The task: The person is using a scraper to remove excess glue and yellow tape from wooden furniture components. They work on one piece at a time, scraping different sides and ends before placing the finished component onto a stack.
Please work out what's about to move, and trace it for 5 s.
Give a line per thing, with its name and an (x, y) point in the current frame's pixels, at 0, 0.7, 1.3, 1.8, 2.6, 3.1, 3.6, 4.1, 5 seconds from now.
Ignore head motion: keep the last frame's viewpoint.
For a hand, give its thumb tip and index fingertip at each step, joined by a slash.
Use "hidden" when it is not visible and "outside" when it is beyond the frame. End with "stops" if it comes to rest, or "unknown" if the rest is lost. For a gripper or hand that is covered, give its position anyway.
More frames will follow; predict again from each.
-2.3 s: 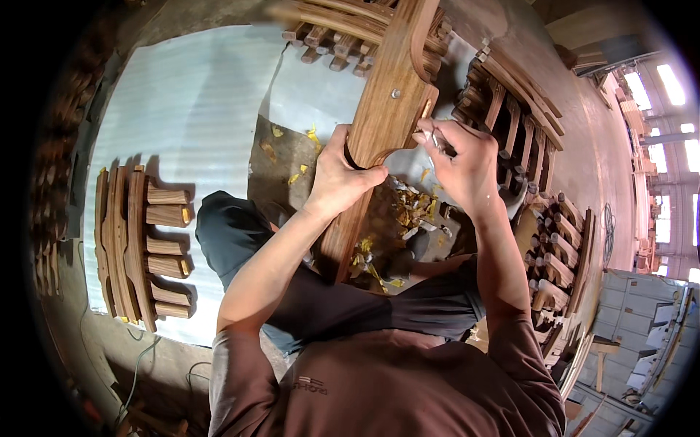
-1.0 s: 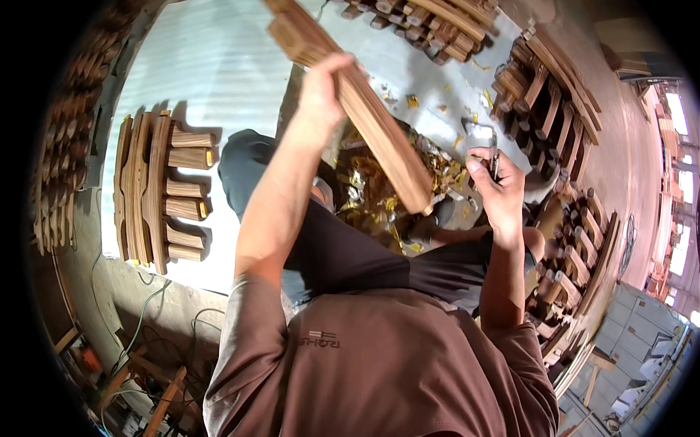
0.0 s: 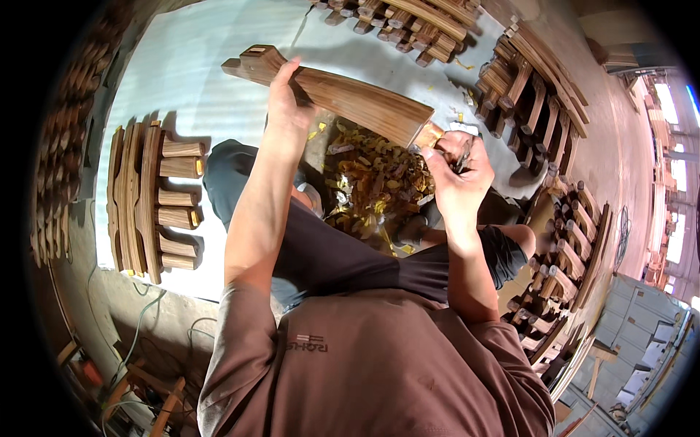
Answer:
curved wooden furniture piece: (326, 93) (281, 70) (272, 58) (285, 80) (293, 84) (290, 75) (295, 86) (304, 92) (299, 84)
metal scraper knife: (463, 156) (407, 183) (417, 176) (418, 178) (398, 157) (428, 191) (405, 184) (401, 186) (432, 154)
yellow tape strip: (429, 137) (398, 136) (351, 137) (370, 147) (378, 150) (385, 133) (380, 149) (381, 160) (396, 152)
left hand: (302, 58)/(304, 61) (300, 59)/(303, 53) (309, 59)/(296, 48) (278, 59)/(276, 50) (286, 61)/(285, 55) (269, 55)/(270, 50) (284, 59)/(284, 55) (294, 63)/(298, 58) (293, 61)/(299, 52)
right hand: (428, 145)/(442, 143) (402, 142)/(404, 145) (417, 136)/(412, 139) (407, 185)/(423, 175) (401, 163)/(408, 165) (421, 197)/(425, 195) (400, 164)/(393, 146) (404, 164)/(400, 156) (420, 132)/(417, 136)

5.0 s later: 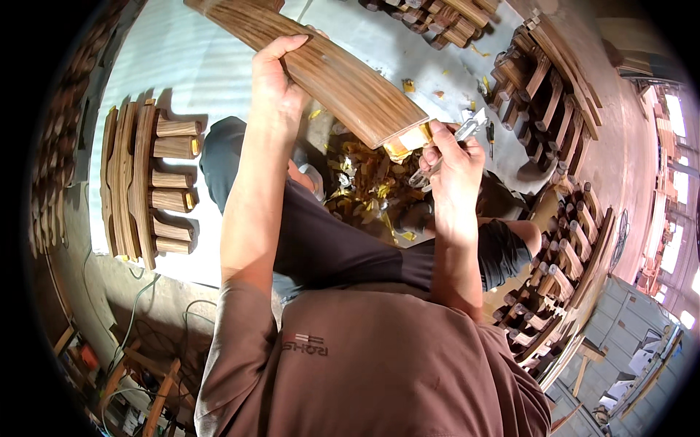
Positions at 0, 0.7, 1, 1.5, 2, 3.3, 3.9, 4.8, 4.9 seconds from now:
curved wooden furniture piece: (306, 61) (257, 53) (265, 38) (314, 31) (429, 10) (533, 196) (531, 310) (516, 346) (516, 346)
metal scraper knife: (448, 147) (521, 204) (457, 181) (470, 170) hidden hidden (489, 354) (498, 353) (497, 352)
yellow tape strip: (410, 142) (482, 135) hidden hidden hidden hidden hidden hidden hidden
left hand: (301, 36)/(308, 27) (273, 39)/(272, 34) (293, 28)/(285, 17) (327, 47)/(324, 28) (399, 63)/(406, 37) (520, 106)/(541, 103) (400, 82)/(403, 75) (399, 75)/(400, 68) (393, 70)/(395, 63)
right hand: (437, 123)/(434, 126) (507, 175)/(501, 170) (446, 176)/(448, 175) (465, 174)/(467, 172) (500, 180)/(513, 164) (528, 261)/(545, 262) (485, 349)/(490, 355) (495, 351)/(498, 360) (496, 350)/(498, 359)

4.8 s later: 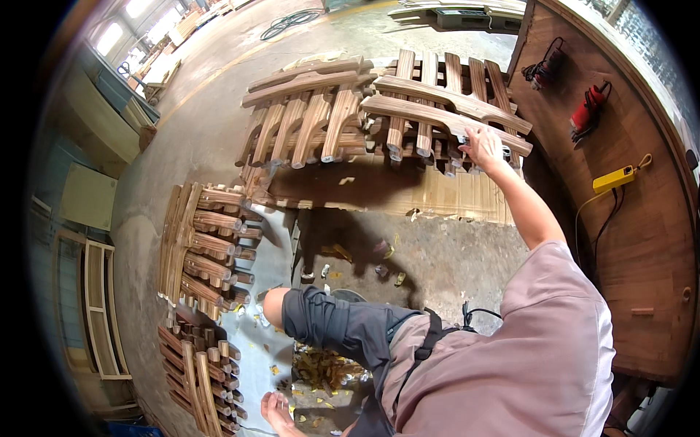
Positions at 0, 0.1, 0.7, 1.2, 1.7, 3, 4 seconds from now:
metal scraper knife: (464, 140) (463, 139) (482, 131) hidden hidden hidden (252, 418)
left hand: (271, 397)/(267, 394) (271, 399)/(266, 395) (264, 436)/(261, 433) outside outside outside outside
right hand: (463, 147)/(471, 133) (462, 142)/(471, 131) (462, 129)/(478, 127) (417, 111)/(430, 103) (297, 168)/(302, 155) (312, 339)/(306, 332) (265, 433)/(256, 427)

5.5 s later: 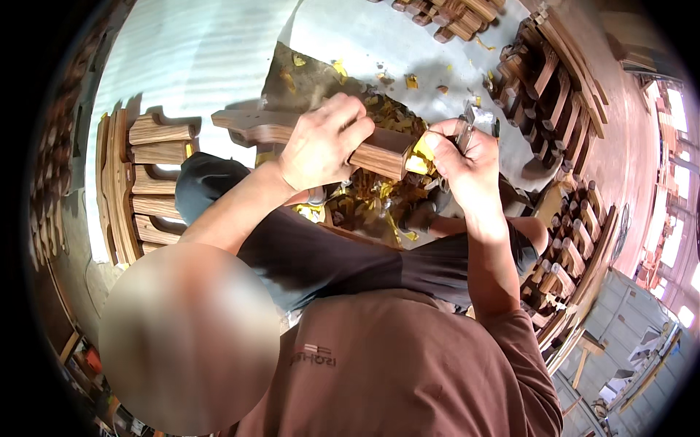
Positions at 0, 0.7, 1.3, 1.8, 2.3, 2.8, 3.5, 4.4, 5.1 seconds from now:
curved wooden furniture piece: (323, 137) (323, 127) (283, 49) (237, 51) (308, 47) (359, 87) (361, 89) (333, 63) (421, 74)
metal scraper knife: (464, 138) (465, 143) (455, 164) (445, 151) (468, 161) (425, 119) (446, 168) (471, 160) (466, 136)
left hand: (348, 154)/(371, 124) (349, 148)/(391, 99) (311, 42)/outside (114, 22)/(121, 19) outside (371, 44)/(363, 45) (371, 44)/(361, 42) (354, 43)/(335, 32) (422, 74)/(421, 62)
right hand: (431, 134)/(428, 136) (450, 140)/(448, 141) (459, 165)/(455, 160) (423, 156)/(438, 135) (421, 176)/(436, 147) (406, 117)/(401, 86) (436, 155)/(433, 145) (451, 158)/(457, 156) (449, 127)/(445, 122)

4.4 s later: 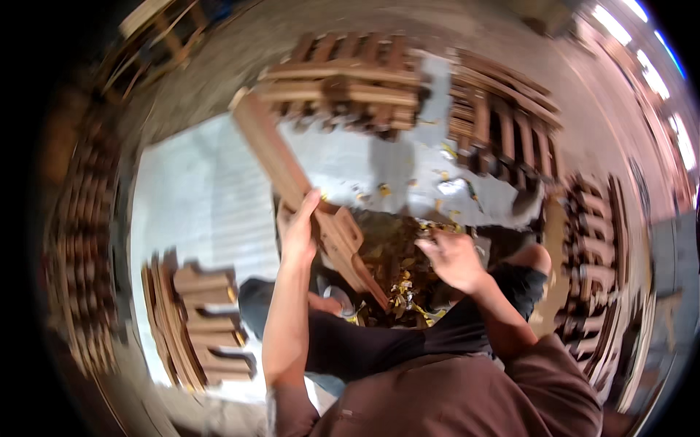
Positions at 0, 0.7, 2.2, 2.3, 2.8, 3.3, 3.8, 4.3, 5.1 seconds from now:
curved wooden furniture piece: (312, 208) (389, 190) (312, 179) (305, 173) (304, 113) (315, 100) (326, 68) (351, 92) (351, 92)
metal scraper knife: (437, 237) (428, 220) (419, 196) (410, 190) (382, 130) (381, 116) (386, 83) hidden hidden
left hand: (315, 192)/(302, 185) (367, 195)/(369, 181) (322, 174)/(324, 172) (320, 174)/(323, 171) (337, 186)/(336, 182) (335, 186)/(334, 183) (333, 199)/(330, 195) (342, 210)/(338, 205) (231, 336)/(216, 340)
right hand: (420, 245)/(426, 239) (408, 222)/(408, 218) (404, 204)/(412, 178) (397, 197)/(405, 174) (373, 138)/(379, 120) (371, 126)/(379, 109) (374, 92)/(382, 77) (374, 84)/(385, 70) (449, 222)/(453, 222)

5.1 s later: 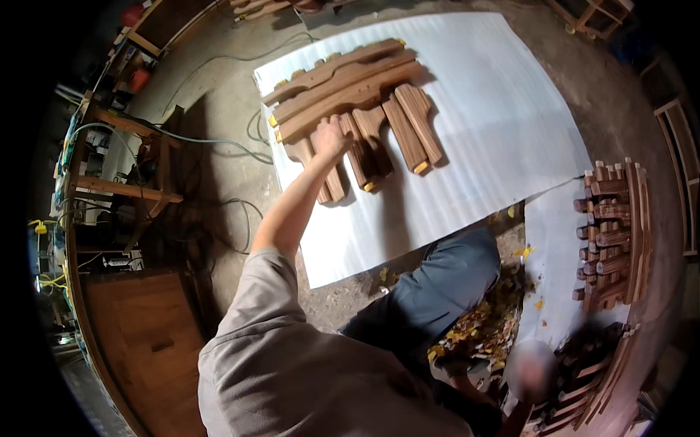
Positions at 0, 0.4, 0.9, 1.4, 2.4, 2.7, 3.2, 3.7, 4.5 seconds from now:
curved wooden furniture piece: (350, 101) (350, 101) (350, 101) (350, 101) (369, 111) (430, 65) (622, 274) (592, 306) (597, 254)
metal scraper knife: hidden hidden (427, 163) (422, 163) (535, 271) (592, 266) (636, 327) (605, 340) (630, 306)
left hand: (354, 135)/(343, 117) (348, 185)/(328, 169) (346, 190)/(322, 168) (350, 201)/(328, 176) (358, 130)/(353, 111) (423, 83)/(427, 66) (591, 297)/(603, 258) (566, 320)/(576, 293) (581, 280)/(588, 250)
right hand: (523, 355)/(522, 359) (521, 295)/(522, 292) (411, 170)/(432, 134) (414, 174)/(428, 141) (527, 265)/(526, 264) (576, 251)/(575, 249) (636, 305)/(649, 300) (608, 329)/(610, 326) (624, 285)/(636, 279)

